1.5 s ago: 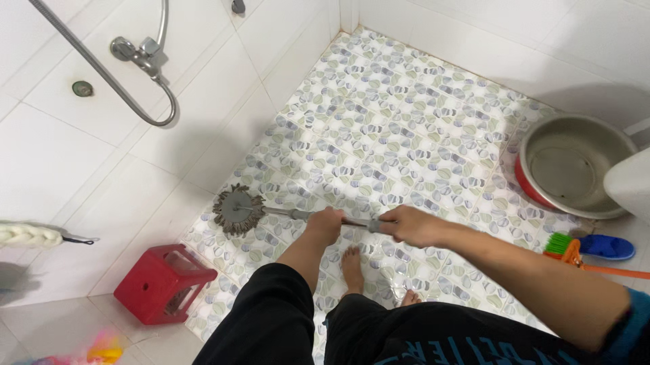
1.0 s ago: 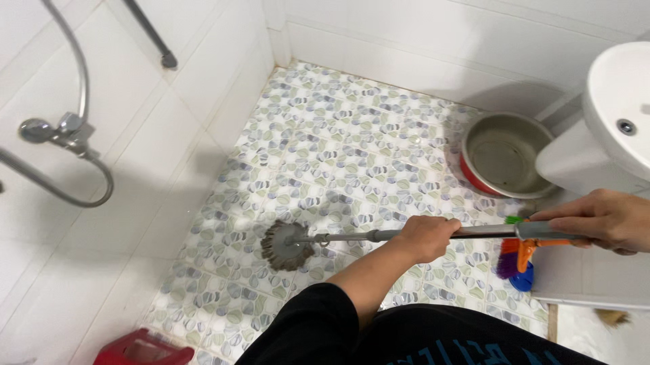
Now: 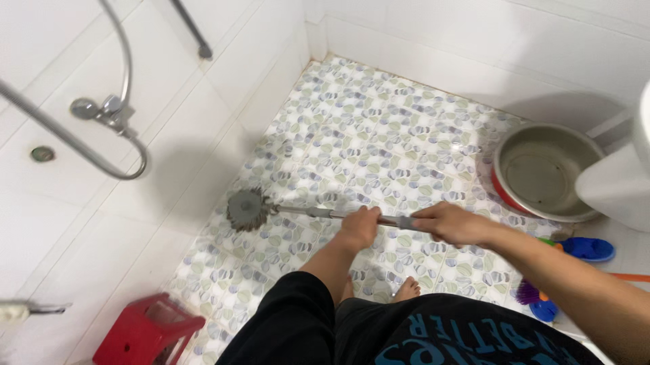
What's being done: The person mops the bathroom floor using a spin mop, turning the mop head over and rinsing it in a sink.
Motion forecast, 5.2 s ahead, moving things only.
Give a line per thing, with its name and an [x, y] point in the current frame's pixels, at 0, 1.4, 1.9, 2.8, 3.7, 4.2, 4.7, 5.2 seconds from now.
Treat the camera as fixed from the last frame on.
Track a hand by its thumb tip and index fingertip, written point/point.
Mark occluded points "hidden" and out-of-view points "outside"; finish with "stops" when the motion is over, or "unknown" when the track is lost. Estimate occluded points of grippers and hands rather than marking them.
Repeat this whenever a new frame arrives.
spin mop with grey and steel handle: [315, 212] [317, 130] [423, 140] [353, 84] [451, 65] [382, 10] [473, 15] outside
left hand: [374, 224]/[376, 219] [357, 152]/[364, 151] [482, 143]/[503, 146] [386, 114]/[387, 114] [475, 95]/[479, 97] [404, 48]/[408, 44] [524, 7]/[529, 10] [469, 16]/[470, 17]
right hand: [416, 223]/[412, 218] [394, 127]/[397, 138] [603, 175]/[602, 178] [422, 93]/[420, 104] [570, 61]/[570, 73] [445, 5]/[446, 24] outside/[624, 15] outside

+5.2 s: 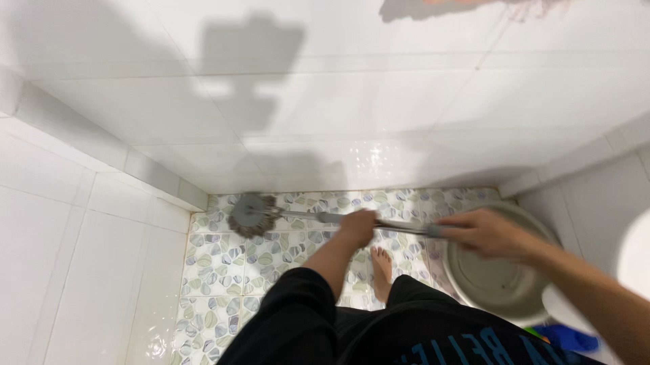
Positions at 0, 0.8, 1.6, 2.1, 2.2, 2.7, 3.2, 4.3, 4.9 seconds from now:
spin mop with grey and steel handle: [325, 217] [360, 184] outside outside outside [123, 324] outside outside [368, 311]
left hand: [372, 227]/[373, 222] [424, 154]/[411, 157] [192, 295]/[187, 306] outside [167, 356]/[161, 363] [89, 225]/[94, 233] outside outside [401, 208]/[424, 197]
right hand: [441, 234]/[435, 228] [485, 104]/[482, 100] [158, 298]/[157, 288] outside [138, 360]/[151, 351] [57, 204]/[67, 193] outside/[129, 358] [329, 357]/[352, 364] [372, 228]/[380, 239]

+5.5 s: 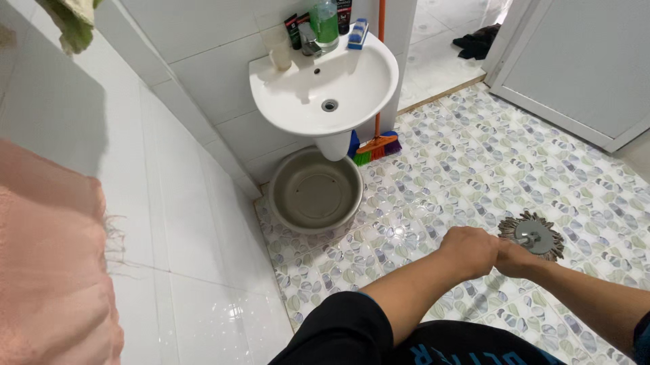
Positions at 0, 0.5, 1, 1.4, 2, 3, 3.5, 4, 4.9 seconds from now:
spin mop with grey and steel handle: [516, 241] [442, 250] [400, 239] [393, 185] [466, 152] [375, 119] [558, 142] [474, 106] [480, 88]
left hand: [485, 257]/[488, 254] [354, 172]/[348, 174] [301, 182]/[282, 191] [386, 170]/[375, 176] [469, 138]/[453, 139] [386, 77]/[374, 95] [523, 125]/[511, 130] [436, 36]/[416, 59] [447, 56]/[429, 72]
right hand: [477, 257]/[471, 250] [361, 207]/[352, 191] [302, 232]/[304, 229] [384, 200]/[383, 198] [451, 163]/[456, 163] [361, 131]/[361, 133] [507, 151]/[507, 152] [410, 87]/[415, 89] [426, 94]/[427, 96]

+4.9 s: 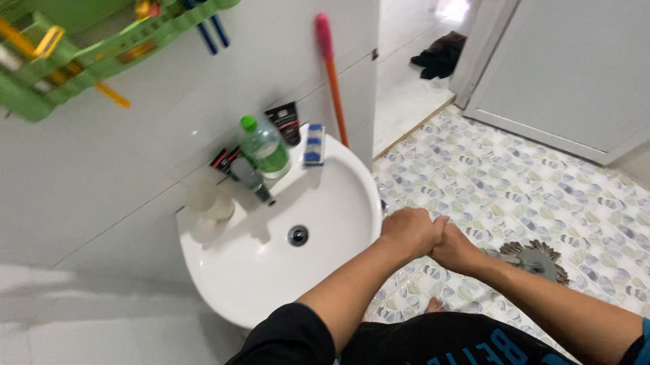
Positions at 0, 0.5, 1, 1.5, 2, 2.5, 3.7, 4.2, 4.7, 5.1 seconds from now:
spin mop with grey and steel handle: [500, 257] [634, 236] [501, 176] [457, 168] [559, 176] [517, 153] [481, 168] [507, 115] [446, 105] [498, 116]
left hand: [446, 219]/[422, 226] [589, 220]/[579, 219] [448, 104]/[430, 122] [383, 101]/[376, 119] [517, 171]/[500, 172] [487, 72]/[468, 95] [427, 158]/[426, 170] [498, 128]/[488, 123] [433, 38]/[407, 52] [445, 45]/[430, 57]
right hand: [421, 244]/[422, 243] [562, 224]/[554, 216] [423, 151]/[417, 146] [374, 152]/[377, 155] [500, 180]/[496, 172] [457, 115]/[457, 121] [410, 187]/[413, 185] [476, 145]/[473, 141] [382, 81]/[382, 78] [413, 80]/[423, 75]

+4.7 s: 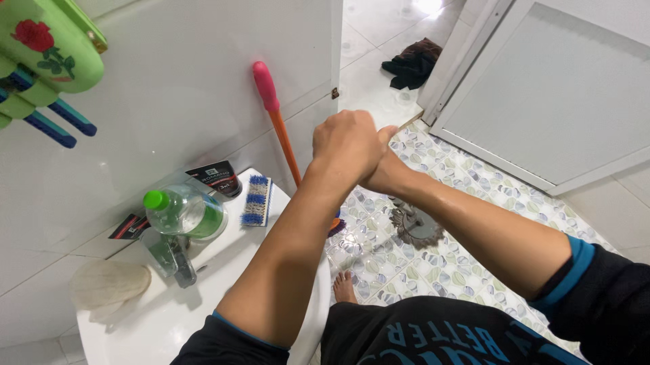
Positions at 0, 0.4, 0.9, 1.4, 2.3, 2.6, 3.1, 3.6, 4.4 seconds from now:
spin mop with grey and steel handle: [406, 211] [463, 211] [598, 185] [620, 171] [565, 127] outside outside [622, 66] [608, 63]
left hand: [396, 131]/[365, 137] [411, 122]/[394, 130] [566, 135]/[550, 138] [559, 129]/[556, 129] [526, 97]/[502, 106] [646, 142]/[637, 148] outside [571, 31]/[564, 28] [557, 44]/[553, 42]
right hand: [335, 166]/[335, 159] [374, 149]/[386, 142] [518, 159]/[521, 158] [538, 147]/[535, 144] [501, 122]/[504, 118] [624, 157]/[631, 152] outside [547, 51]/[540, 51] [547, 58]/[540, 58]

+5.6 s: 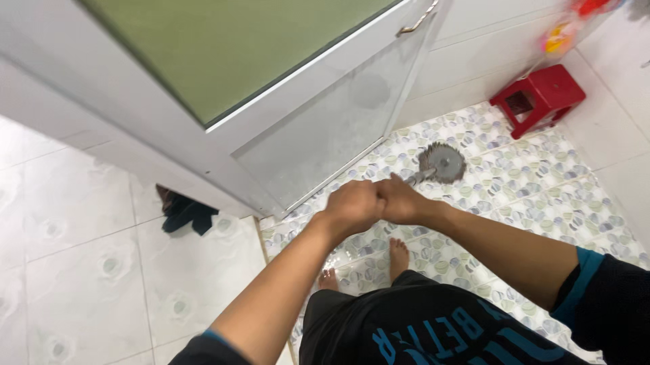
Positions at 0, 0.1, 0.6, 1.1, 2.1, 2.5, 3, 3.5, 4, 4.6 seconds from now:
spin mop with grey and steel handle: [414, 178] [390, 197] [406, 197] [533, 163] outside [643, 194] outside [641, 282] [633, 243] outside
left hand: [380, 204]/[375, 204] [346, 215]/[336, 220] [365, 198]/[352, 204] [530, 187]/[518, 183] outside [616, 259]/[604, 261] [625, 202]/[631, 206] outside/[632, 361] [589, 299]/[588, 298] [630, 204]/[638, 210]
right hand: [369, 208]/[367, 201] [340, 223]/[343, 218] [358, 205]/[361, 207] [534, 184]/[528, 182] outside outside outside outside outside/[632, 338] outside

